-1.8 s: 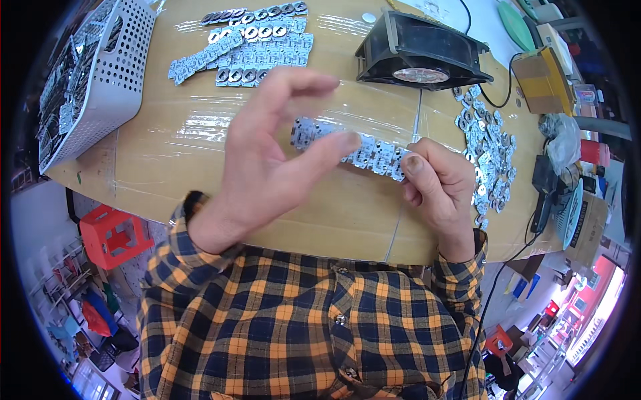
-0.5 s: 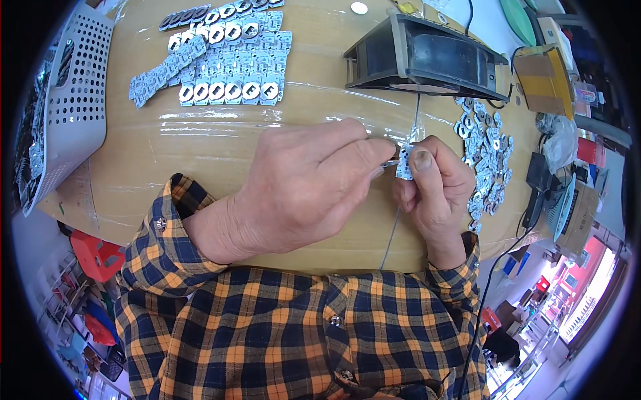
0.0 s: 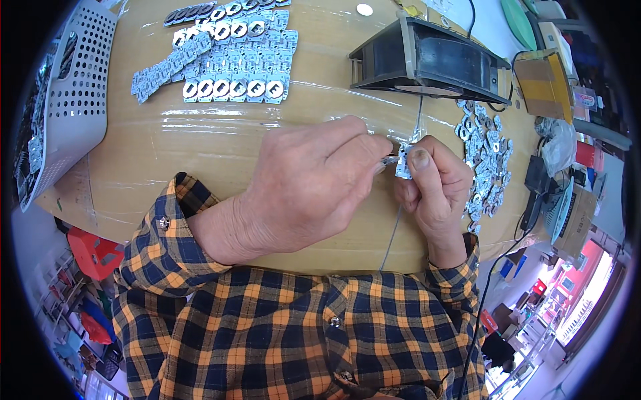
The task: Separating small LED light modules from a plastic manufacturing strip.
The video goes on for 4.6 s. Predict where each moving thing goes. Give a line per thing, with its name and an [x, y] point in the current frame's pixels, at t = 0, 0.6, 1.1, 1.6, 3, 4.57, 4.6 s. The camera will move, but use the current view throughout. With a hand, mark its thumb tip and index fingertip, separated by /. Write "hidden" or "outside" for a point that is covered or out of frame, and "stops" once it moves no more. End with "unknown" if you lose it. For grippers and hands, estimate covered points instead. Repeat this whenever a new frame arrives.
pale blue LED module strip: [385, 161] [373, 149] [363, 172] [361, 168] [387, 168] [364, 174] [364, 173]
small LED module: [405, 161] [401, 153] [407, 139] stops
left hand: [359, 159]/[381, 145] [365, 154]/[378, 141] [373, 177]/[380, 169] [393, 182]/[395, 162] [376, 171]/[385, 158] [388, 181]/[393, 168] [390, 179]/[393, 166]
right hand: [417, 148]/[408, 175] [420, 143]/[413, 166] [404, 177]/[402, 184] [428, 151]/[413, 193] [417, 154]/[411, 185] [403, 170]/[401, 185] [405, 168]/[402, 187]

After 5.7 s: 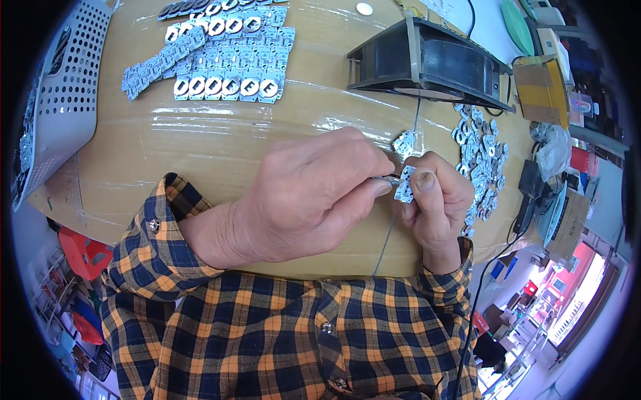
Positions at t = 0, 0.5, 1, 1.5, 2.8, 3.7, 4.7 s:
pale blue LED module strip: [385, 179] [374, 170] [364, 162] [368, 167] [381, 171] [393, 178] [339, 161]
small LED module: hidden hidden hidden hidden [418, 180] [411, 181] [395, 174]
left hand: [378, 184]/[389, 169] [373, 191]/[387, 176] [380, 177]/[384, 163] [378, 175]/[386, 160] [386, 179]/[392, 176] [371, 178]/[401, 160] [358, 164]/[378, 145]
right hand: [422, 170]/[408, 193] [423, 157]/[408, 178] [414, 172]/[411, 176] [403, 172]/[407, 175] [433, 158]/[417, 194] [425, 168]/[410, 191] [409, 169]/[388, 177]

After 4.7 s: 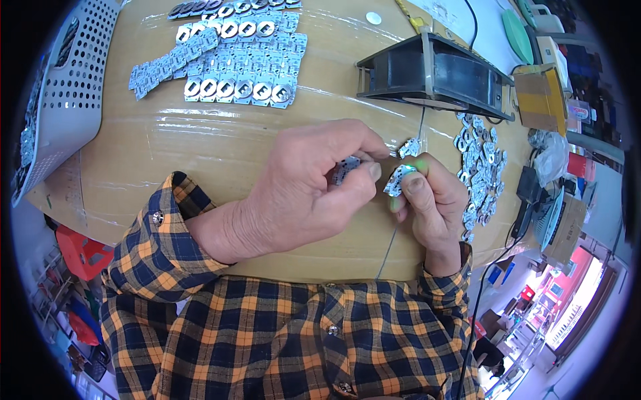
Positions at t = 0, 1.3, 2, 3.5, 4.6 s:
pale blue LED module strip: [346, 168] [384, 180] [388, 178] [384, 163] [391, 174]
left hand: [364, 171]/[384, 152] [378, 180]/[398, 163] [381, 182]/[394, 165] [375, 170]/[385, 154] [380, 181]/[391, 168]
right hand: [413, 176]/[392, 183] [409, 172]/[410, 191] [417, 176]/[408, 197] [416, 170]/[403, 193] [411, 176]/[410, 184]

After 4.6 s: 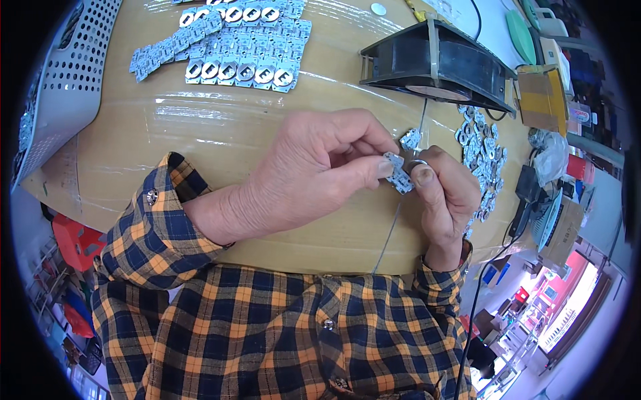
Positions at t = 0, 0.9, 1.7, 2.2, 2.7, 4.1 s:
LED module strip with round contacts: [240, 74] [240, 74] [270, 90] [290, 103] [353, 174] [382, 158]
silver coin battery: [418, 165] hidden hidden [444, 156] [409, 175] hidden
small LED module: [401, 181] [409, 205] [409, 205] hidden hidden hidden
left hand: [382, 169]/[393, 157] [395, 174]/[396, 169] [315, 117]/[331, 90] [284, 103]/[288, 94] [350, 162]/[336, 173] [356, 159]/[381, 147]
right hand: [413, 166]/[411, 175] [418, 164]/[400, 189] [380, 193]/[383, 191] [444, 156]/[432, 162] [420, 171]/[397, 188] [412, 153]/[401, 178]

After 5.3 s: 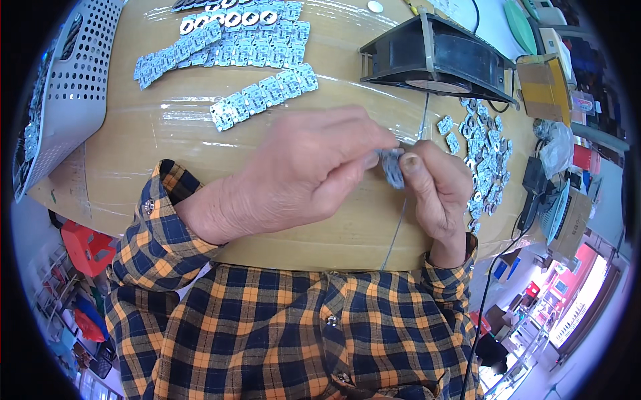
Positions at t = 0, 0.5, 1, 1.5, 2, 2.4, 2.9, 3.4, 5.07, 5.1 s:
LED module strip with round contacts: [385, 152] [359, 170] [357, 170] [362, 172] [372, 135] [371, 156] [382, 156] [363, 143] [354, 170] [355, 167]
small LED module: [394, 171] [393, 243] stops
small LED module: hidden hidden hidden [411, 176] [364, 199] [402, 158] [402, 160] [404, 139] hidden hidden
left hand: [367, 155]/[385, 145] [370, 171]/[372, 167] [367, 171]/[365, 167] [382, 178]/[388, 164] [358, 139]/[376, 127] [361, 159]/[384, 144] [365, 158]/[385, 146] [355, 147]/[372, 133] [383, 170]/[376, 168] [387, 172]/[377, 171]
right hand: [405, 156]/[404, 168] [402, 168]/[399, 182] [394, 176]/[392, 189] [426, 152]/[415, 193] [378, 188]/[376, 207] [421, 143]/[410, 171] [417, 147]/[409, 175] [418, 131]/[405, 157] [398, 168]/[396, 182] [401, 166]/[396, 184]

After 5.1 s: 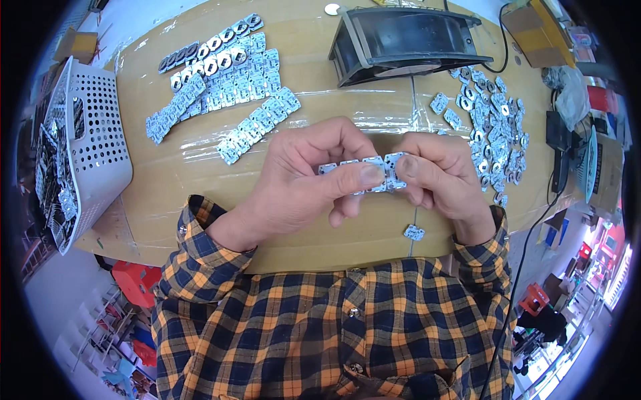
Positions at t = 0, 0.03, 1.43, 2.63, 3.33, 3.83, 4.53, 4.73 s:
LED module strip with round contacts: [353, 173] [352, 170] [343, 135] [371, 148] [364, 147] [363, 149] [350, 130] [371, 153]
small LED module: [396, 171] [395, 169] [392, 155] [382, 207] stops
small LED module: hidden hidden hidden hidden [401, 149] [394, 152] [377, 162] [385, 181]
left hand: [376, 168]/[372, 166] [378, 169]/[373, 169] [349, 143]/[357, 121] [372, 149]/[377, 138] [373, 152]/[380, 142] [360, 153]/[373, 135] [348, 135]/[363, 119] [369, 162]/[382, 147]
right hand: [395, 162]/[400, 174] [396, 159]/[400, 177] [400, 143]/[405, 161] [392, 158]/[397, 161] [411, 141]/[415, 169] [404, 144]/[405, 173] [392, 157]/[398, 170] [416, 139]/[410, 154]

